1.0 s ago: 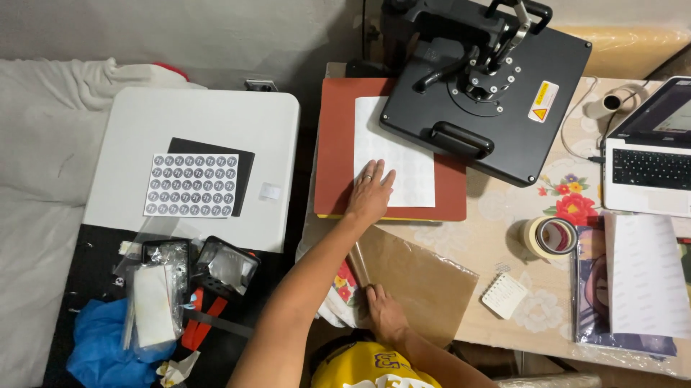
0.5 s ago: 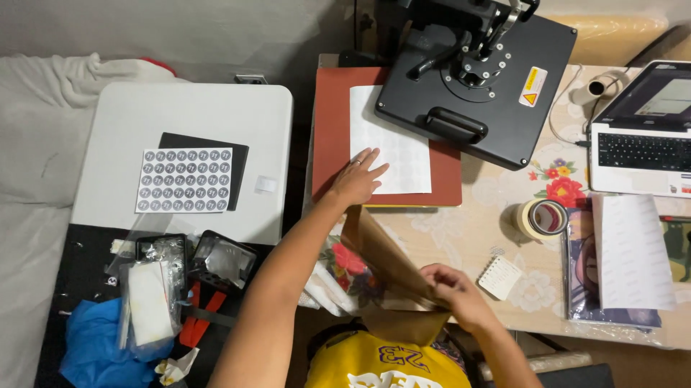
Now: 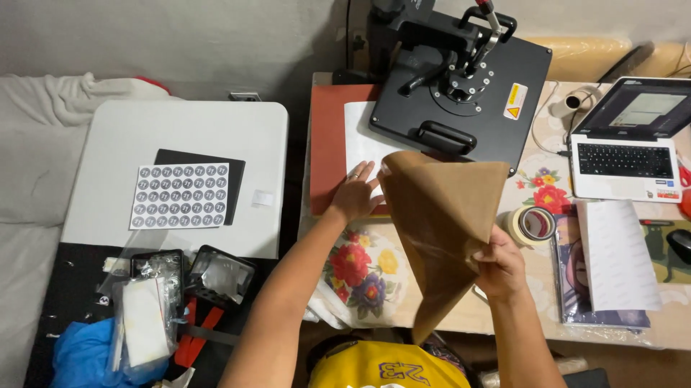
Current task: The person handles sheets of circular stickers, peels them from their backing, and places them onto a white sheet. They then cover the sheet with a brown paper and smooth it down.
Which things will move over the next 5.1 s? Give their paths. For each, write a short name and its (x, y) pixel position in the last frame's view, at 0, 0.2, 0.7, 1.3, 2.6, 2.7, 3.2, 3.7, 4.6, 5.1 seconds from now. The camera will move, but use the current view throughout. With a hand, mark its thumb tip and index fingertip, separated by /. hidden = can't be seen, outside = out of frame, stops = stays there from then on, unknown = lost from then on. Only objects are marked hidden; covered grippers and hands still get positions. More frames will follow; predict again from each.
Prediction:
glossy brown paper sheet: (443, 228) (418, 208) (378, 205) (373, 205) (413, 212) (414, 208) (394, 196) (379, 171) (375, 160) (375, 159)
left hand: (384, 197)/(383, 179) (380, 192)/(380, 174) (371, 187)/(372, 168) (328, 218)/(333, 199) (362, 227)/(357, 181) (363, 206)/(358, 206) (335, 168)/(329, 168) (319, 148)/(314, 149) (313, 135)/(301, 127) (300, 117)/(299, 121)
right hand: (478, 259)/(471, 228) (491, 238)/(485, 203) (373, 262)/(392, 213) (369, 226)/(374, 226) (367, 209)/(376, 179) (366, 207)/(371, 178) (355, 186)/(357, 159) (385, 192)/(394, 164) (375, 200)/(391, 172) (375, 202)/(389, 173)

